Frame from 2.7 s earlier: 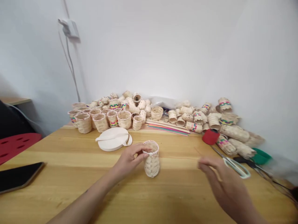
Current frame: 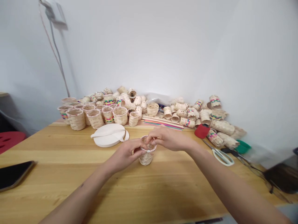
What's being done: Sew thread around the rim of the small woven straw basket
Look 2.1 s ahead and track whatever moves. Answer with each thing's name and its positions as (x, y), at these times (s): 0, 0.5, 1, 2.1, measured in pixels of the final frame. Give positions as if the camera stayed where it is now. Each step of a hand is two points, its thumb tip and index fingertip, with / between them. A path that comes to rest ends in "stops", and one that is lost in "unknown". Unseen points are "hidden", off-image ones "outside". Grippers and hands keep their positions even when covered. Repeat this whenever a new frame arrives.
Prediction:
left hand: (145, 150)/(148, 152) (148, 154)/(150, 158) (147, 153)/(149, 159) (146, 150)/(146, 155)
right hand: (150, 144)/(147, 147) (152, 148)/(151, 154) (153, 148)/(151, 153) (151, 147)/(147, 147)

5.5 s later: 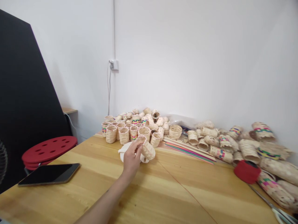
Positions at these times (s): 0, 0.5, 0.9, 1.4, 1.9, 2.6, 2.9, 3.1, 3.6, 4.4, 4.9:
small woven straw basket: (146, 149) (146, 150) (164, 166) (177, 186) (178, 186) (173, 172) (174, 174) (175, 175) (176, 179) (179, 184) (174, 191)
needle with red-orange thread: hidden hidden hidden hidden (210, 182) (200, 181) (195, 181) (193, 181) (194, 183) (188, 191) (184, 196)
left hand: (141, 146)/(144, 143) (142, 147)/(145, 146) (159, 162)/(161, 158) (169, 178)/(174, 170) (176, 185)/(180, 188) (171, 182)/(175, 184) (172, 184)/(176, 189) (172, 185)/(176, 191) (173, 190)/(179, 195) (176, 195)/(181, 201) (175, 189)/(177, 195)

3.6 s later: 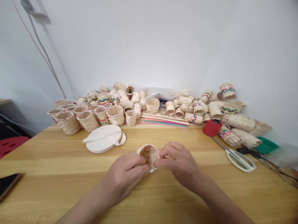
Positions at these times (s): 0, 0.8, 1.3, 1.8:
small woven straw basket: (149, 157) (151, 162) (146, 172) (145, 180)
needle with red-orange thread: (167, 157) (160, 167) (156, 173) (163, 170)
left hand: (145, 170)/(152, 173) (148, 175)/(154, 178) (146, 170)/(148, 175) (143, 166)/(142, 172)
right hand: (163, 157)/(156, 166) (162, 159)/(157, 171) (150, 160)/(151, 171) (151, 158)/(148, 164)

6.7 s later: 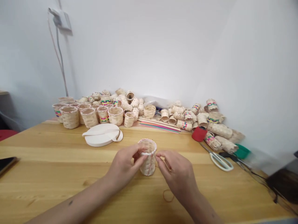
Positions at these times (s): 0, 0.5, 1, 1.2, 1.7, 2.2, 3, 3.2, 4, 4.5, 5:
small woven straw basket: (148, 157) (147, 159) (149, 156) (149, 156) (150, 154) (149, 159) (148, 156) (148, 156) (143, 148) (149, 159) (151, 162)
needle with red-orange thread: (167, 190) (164, 191) (164, 191) (164, 189) (163, 189) (156, 170) (166, 192) (166, 192) (151, 158) (151, 166) (175, 189)
left hand: (145, 155)/(148, 152) (148, 159)/(151, 161) (150, 163)/(153, 166) (150, 164)/(153, 165) (150, 163)/(156, 160) (148, 157)/(156, 154) (145, 154)/(154, 151) (146, 153)/(153, 150) (142, 151)/(150, 147) (148, 158)/(153, 157) (150, 160)/(156, 156)
right hand: (160, 157)/(156, 158) (160, 158)/(155, 159) (161, 161)/(157, 161) (162, 160)/(159, 162) (159, 159)/(157, 163) (156, 163)/(156, 162) (154, 165)/(157, 173) (160, 160)/(161, 170) (153, 165)/(151, 168) (155, 172)/(149, 176) (169, 161)/(164, 165)

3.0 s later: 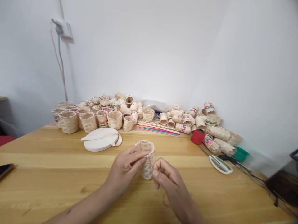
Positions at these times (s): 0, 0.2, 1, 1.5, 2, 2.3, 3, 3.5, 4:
small woven straw basket: (146, 160) (146, 161) (141, 152) (147, 163) (150, 167) stops
needle with red-orange thread: (164, 197) (164, 197) (150, 162) (150, 171) (173, 193) (180, 188) (175, 189) stops
left hand: (144, 158)/(152, 155) (144, 157)/(151, 154) (140, 155)/(148, 151) (147, 162)/(152, 162) (148, 164)/(155, 160) (147, 164)/(150, 166) (149, 168)/(153, 172) (149, 168)/(153, 174) (149, 169)/(156, 172)
right hand: (152, 169)/(156, 177) (158, 164)/(159, 174) (152, 169)/(150, 172) (154, 177)/(148, 180) (167, 164)/(163, 169) (176, 151)/(171, 146) (164, 158)/(159, 165) (163, 158)/(156, 166) (159, 159)/(156, 167)

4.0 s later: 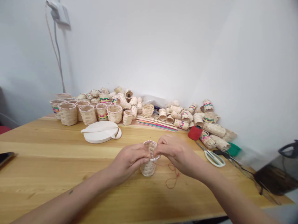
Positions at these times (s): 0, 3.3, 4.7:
needle with red-orange thread: (173, 177) hidden (171, 171)
left hand: (150, 160)/(155, 162) (143, 147)/(145, 146) (148, 157)/(152, 162)

